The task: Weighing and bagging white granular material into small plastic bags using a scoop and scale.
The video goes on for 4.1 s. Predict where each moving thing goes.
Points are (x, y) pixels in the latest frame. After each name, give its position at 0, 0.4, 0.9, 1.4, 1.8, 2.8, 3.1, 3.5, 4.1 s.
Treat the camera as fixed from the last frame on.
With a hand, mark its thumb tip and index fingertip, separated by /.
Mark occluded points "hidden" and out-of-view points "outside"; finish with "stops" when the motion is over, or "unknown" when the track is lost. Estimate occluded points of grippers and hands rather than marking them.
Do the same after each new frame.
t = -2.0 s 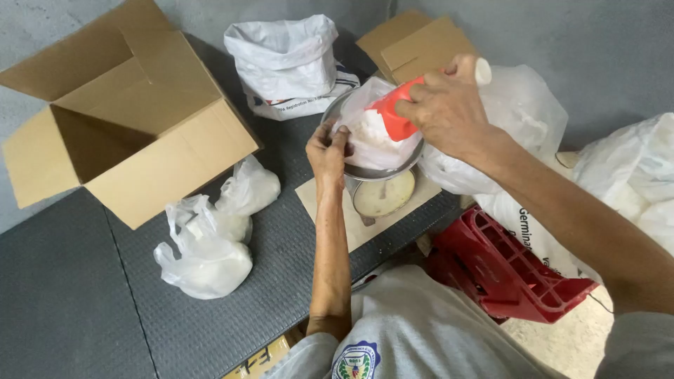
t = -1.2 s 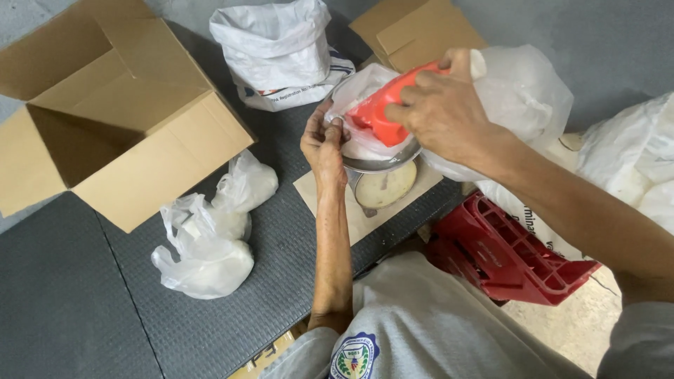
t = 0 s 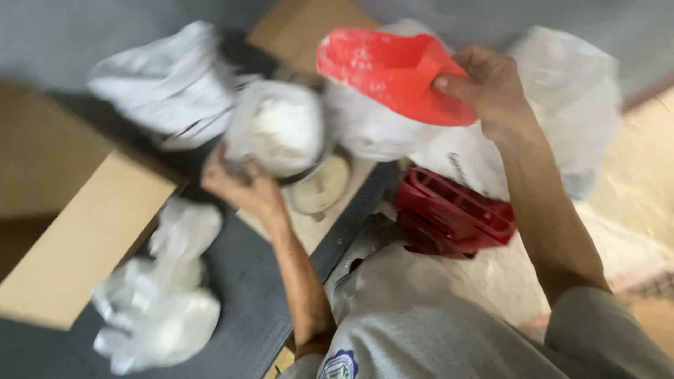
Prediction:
red plastic scoop: (398, 74) (605, 62) (573, 107) (580, 114) (564, 116) (530, 137) (516, 138) (519, 137) (522, 120)
left hand: (250, 159)/(222, 145) (414, 111)/(404, 95) (562, 182)/(573, 155) (549, 182)/(556, 168) (555, 183)/(557, 177) (507, 154)/(484, 117) (509, 152)/(488, 116) (512, 150)/(491, 116) (517, 148)/(497, 112)
right hand: (439, 82)/(444, 72) (641, 81)/(658, 71) (594, 102)/(589, 99) (592, 111)/(588, 107) (576, 122)/(569, 109) (532, 139)/(537, 112) (528, 146)/(527, 130) (528, 144)/(523, 116) (532, 124)/(533, 118)

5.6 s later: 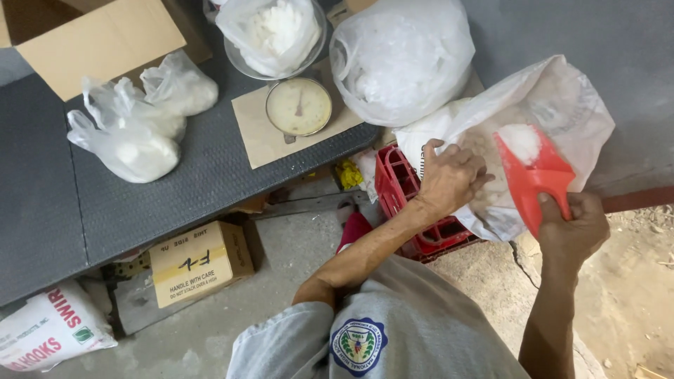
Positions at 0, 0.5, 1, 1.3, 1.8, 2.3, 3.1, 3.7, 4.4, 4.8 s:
red plastic scoop: (535, 174) (533, 168) (403, 97) (319, 63) (269, 34) (243, 29) (253, 36) (243, 16) (281, 17) (328, 22)
small clear plastic bag of white granules: (271, 29) (271, 29) (271, 29) (271, 29) (266, 58) (263, 61) (257, 54) (259, 54) (262, 46) (269, 17)
left hand: (487, 178)/(481, 171) (451, 162)/(470, 151) (273, 105)/(262, 89) (215, 66)/(183, 55) (237, 57)/(239, 51) (225, 49)/(232, 39) (217, 43)/(224, 30) (216, 44)/(224, 31) (218, 47)/(215, 31) (201, 48)/(200, 44)
right hand: (545, 198)/(556, 202) (552, 194)/(567, 198) (429, 115)/(442, 105) (340, 74)/(355, 59) (291, 34)/(276, 21) (245, 12)/(254, 25) (263, 23)/(261, 26) (255, 0)/(245, 2) (302, 24)/(300, 3) (354, 38)/(367, 27)

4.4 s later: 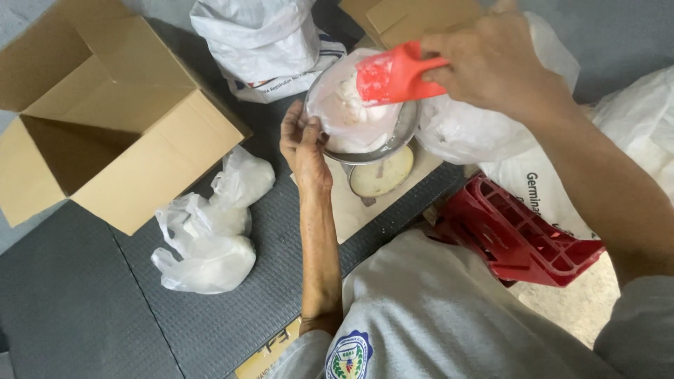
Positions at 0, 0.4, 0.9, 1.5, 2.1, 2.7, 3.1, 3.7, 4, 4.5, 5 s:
red plastic scoop: (400, 74) (461, 65) outside outside (635, 185) (607, 190) (621, 152) (627, 156) (619, 162) (647, 148) (586, 173)
small clear plastic bag of white granules: (353, 105) (359, 75) stops
left hand: (314, 121)/(302, 105) (313, 130)/(313, 127) (533, 139)/(530, 128) (625, 191)/(561, 159) (597, 199)/(553, 163) (604, 200)/(571, 158) (596, 201)/(557, 161) (597, 203)/(557, 164) (594, 204)/(552, 166) (592, 207)/(562, 166) (594, 204)/(561, 164)
right hand: (431, 75)/(422, 53) (500, 74)/(516, 58) outside outside (655, 195)/(648, 183) (619, 198)/(617, 177) (635, 163)/(640, 151) (650, 161)/(647, 164) (637, 175)/(637, 173) (660, 145)/(643, 128) (612, 175)/(615, 174)

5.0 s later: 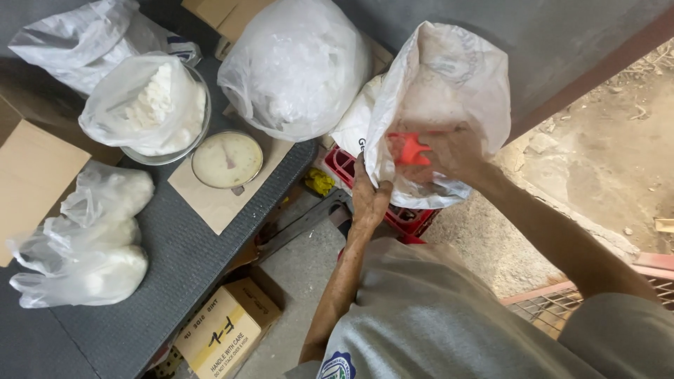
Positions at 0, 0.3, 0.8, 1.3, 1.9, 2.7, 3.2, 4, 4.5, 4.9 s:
red plastic scoop: (409, 148) (407, 154) (416, 150) (425, 140) (434, 135) (444, 125) (453, 105) (267, 126) (140, 133) (114, 145)
small clear plastic bag of white granules: (144, 105) (144, 105) (144, 105) (144, 105) (144, 105) (144, 105) (144, 105) (144, 105) (146, 152) (152, 141)
left hand: (386, 183)/(360, 151) (386, 183)/(358, 153) (392, 181)/(365, 147) (392, 181)/(371, 150) (386, 171)/(360, 143) (380, 169)/(355, 147) (374, 169)/(360, 151) (225, 208)/(207, 188) (118, 187)/(109, 180) (121, 168)/(124, 156)
right hand: (427, 147)/(431, 144) (409, 168)/(416, 152) (419, 155)/(421, 138) (438, 145)/(440, 134) (456, 149)/(465, 145) (468, 141)/(477, 134) (487, 126)/(499, 119) (296, 120)/(299, 107) (153, 131)/(153, 109) (111, 134)/(112, 135)

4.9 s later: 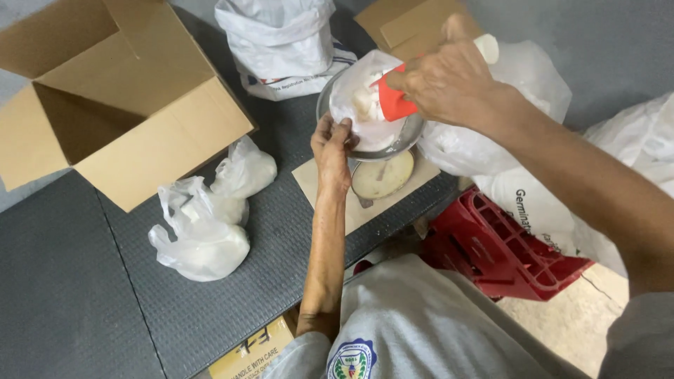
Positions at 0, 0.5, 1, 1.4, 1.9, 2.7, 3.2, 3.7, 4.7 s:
red plastic scoop: (396, 95) (381, 83) (373, 96) (401, 80) (398, 82) (410, 73) (417, 73) (412, 71) (430, 73)
small clear plastic bag of white granules: (366, 105) (368, 104) (367, 100) (374, 99) (383, 108) (380, 108) (379, 104) (375, 101) (371, 88)
left hand: (346, 120)/(342, 110) (344, 119)/(342, 106) (344, 113)/(343, 99) (349, 114)/(350, 106) (361, 122)/(378, 89) (371, 130)/(394, 99) (360, 133)/(377, 113) (380, 130)/(385, 96) (355, 109)/(329, 83)
right hand: (405, 83)/(400, 86) (398, 66)/(395, 77) (388, 76)/(383, 86) (419, 76)/(407, 59) (407, 81)/(392, 55) (419, 72)/(409, 55) (427, 75)/(413, 41) (418, 81)/(406, 47) (440, 72)/(429, 50)

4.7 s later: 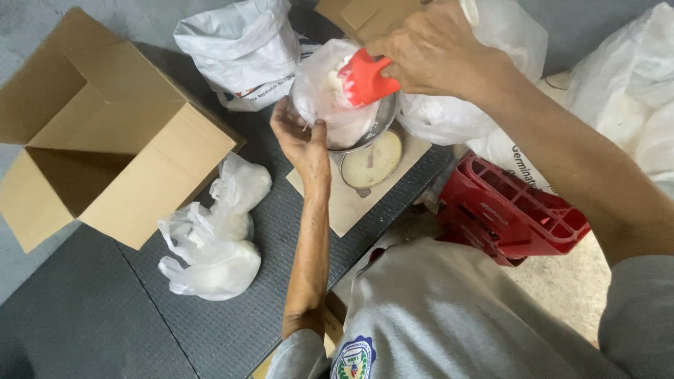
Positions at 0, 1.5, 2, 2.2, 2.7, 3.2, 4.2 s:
red plastic scoop: (365, 78) outside outside stops
small clear plastic bag of white granules: (333, 95) (350, 98) (350, 98) (350, 98) (350, 98) (350, 98) (366, 109)
left hand: (319, 121)/(287, 102) outside outside outside (628, 150)/(637, 119) (366, 159)/(335, 143) (341, 116)/(338, 103)
right hand: (385, 69)/(368, 50) outside outside outside (662, 75)/(659, 66) (437, 82)/(430, 75) (385, 74)/(375, 72)

